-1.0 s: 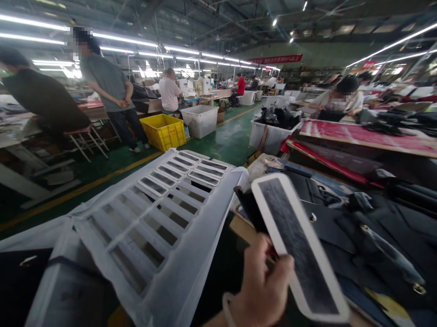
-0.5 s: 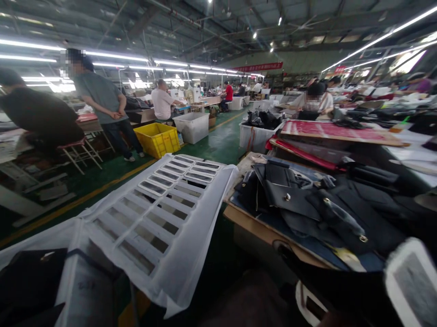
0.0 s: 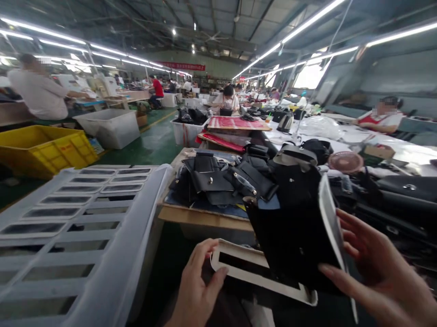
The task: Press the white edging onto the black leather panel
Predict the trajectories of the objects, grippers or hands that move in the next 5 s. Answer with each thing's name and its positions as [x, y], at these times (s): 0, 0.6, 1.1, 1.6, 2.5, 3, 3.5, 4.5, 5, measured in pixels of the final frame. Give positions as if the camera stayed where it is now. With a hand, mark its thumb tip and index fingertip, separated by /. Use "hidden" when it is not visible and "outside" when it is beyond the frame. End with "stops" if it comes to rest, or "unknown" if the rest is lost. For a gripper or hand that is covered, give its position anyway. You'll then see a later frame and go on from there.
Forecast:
white-edged black leather panel: [334, 238] [286, 236] hidden hidden [259, 259] [267, 256] [267, 263] [256, 264] [255, 262]
black leather handbag body: [283, 254] [252, 249] [248, 254] [241, 275] [239, 281] [243, 282] [237, 281] [233, 262] [231, 257]
left hand: [222, 266]/[217, 244] [232, 246]/[222, 225] [243, 264]/[234, 241] [220, 264]/[226, 254] [224, 256]/[217, 236] [219, 261]/[211, 238] [220, 264]/[212, 233] [211, 241]/[216, 240] unknown
right hand: [325, 258]/[337, 214] [280, 259]/[297, 224] unknown

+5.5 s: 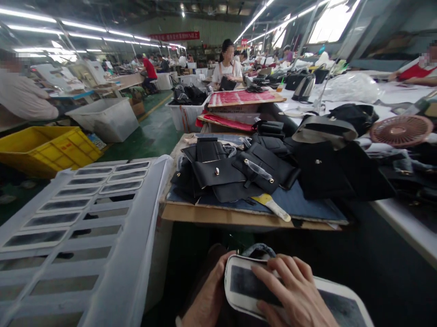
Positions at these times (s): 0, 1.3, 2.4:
white-edged black leather panel: [294, 297] [302, 302] [303, 303]
black leather handbag body: [259, 277] [282, 273] [280, 271]
left hand: [220, 261]/[238, 255] [223, 261]/[239, 252] [225, 271]/[237, 254]
right hand: [265, 297]/[258, 271] [257, 306]/[234, 271] [255, 306]/[233, 272]

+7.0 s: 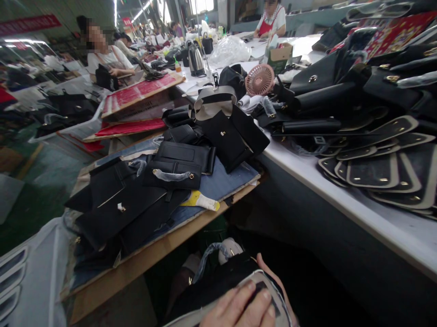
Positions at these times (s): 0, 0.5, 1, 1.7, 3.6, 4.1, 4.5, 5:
white-edged black leather panel: hidden [221, 323] outside outside hidden hidden [219, 326] outside
black leather handbag body: hidden [213, 290] [209, 298] [204, 294] hidden hidden [204, 296] [196, 299]

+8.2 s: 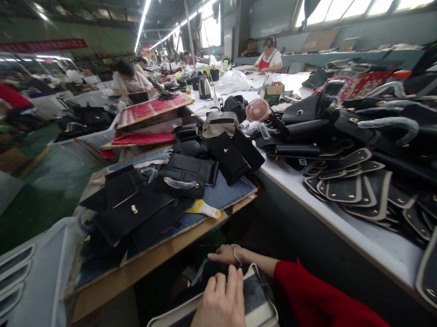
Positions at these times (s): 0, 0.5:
white-edged black leather panel: [215, 309] [212, 322]
left hand: [231, 288]/[238, 270] [236, 304]/[239, 273]
right hand: [210, 249]/[217, 254] [236, 282]/[233, 279]

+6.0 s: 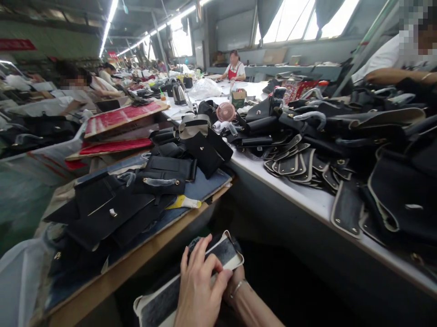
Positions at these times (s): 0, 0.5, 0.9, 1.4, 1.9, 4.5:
black leather handbag body: [198, 263] [201, 258] [203, 262] [193, 264] [187, 262] hidden
left hand: [220, 270]/[220, 276] [218, 265]/[218, 274] [218, 263]/[218, 272] [218, 266]/[218, 269] [201, 285]/[208, 288] unknown

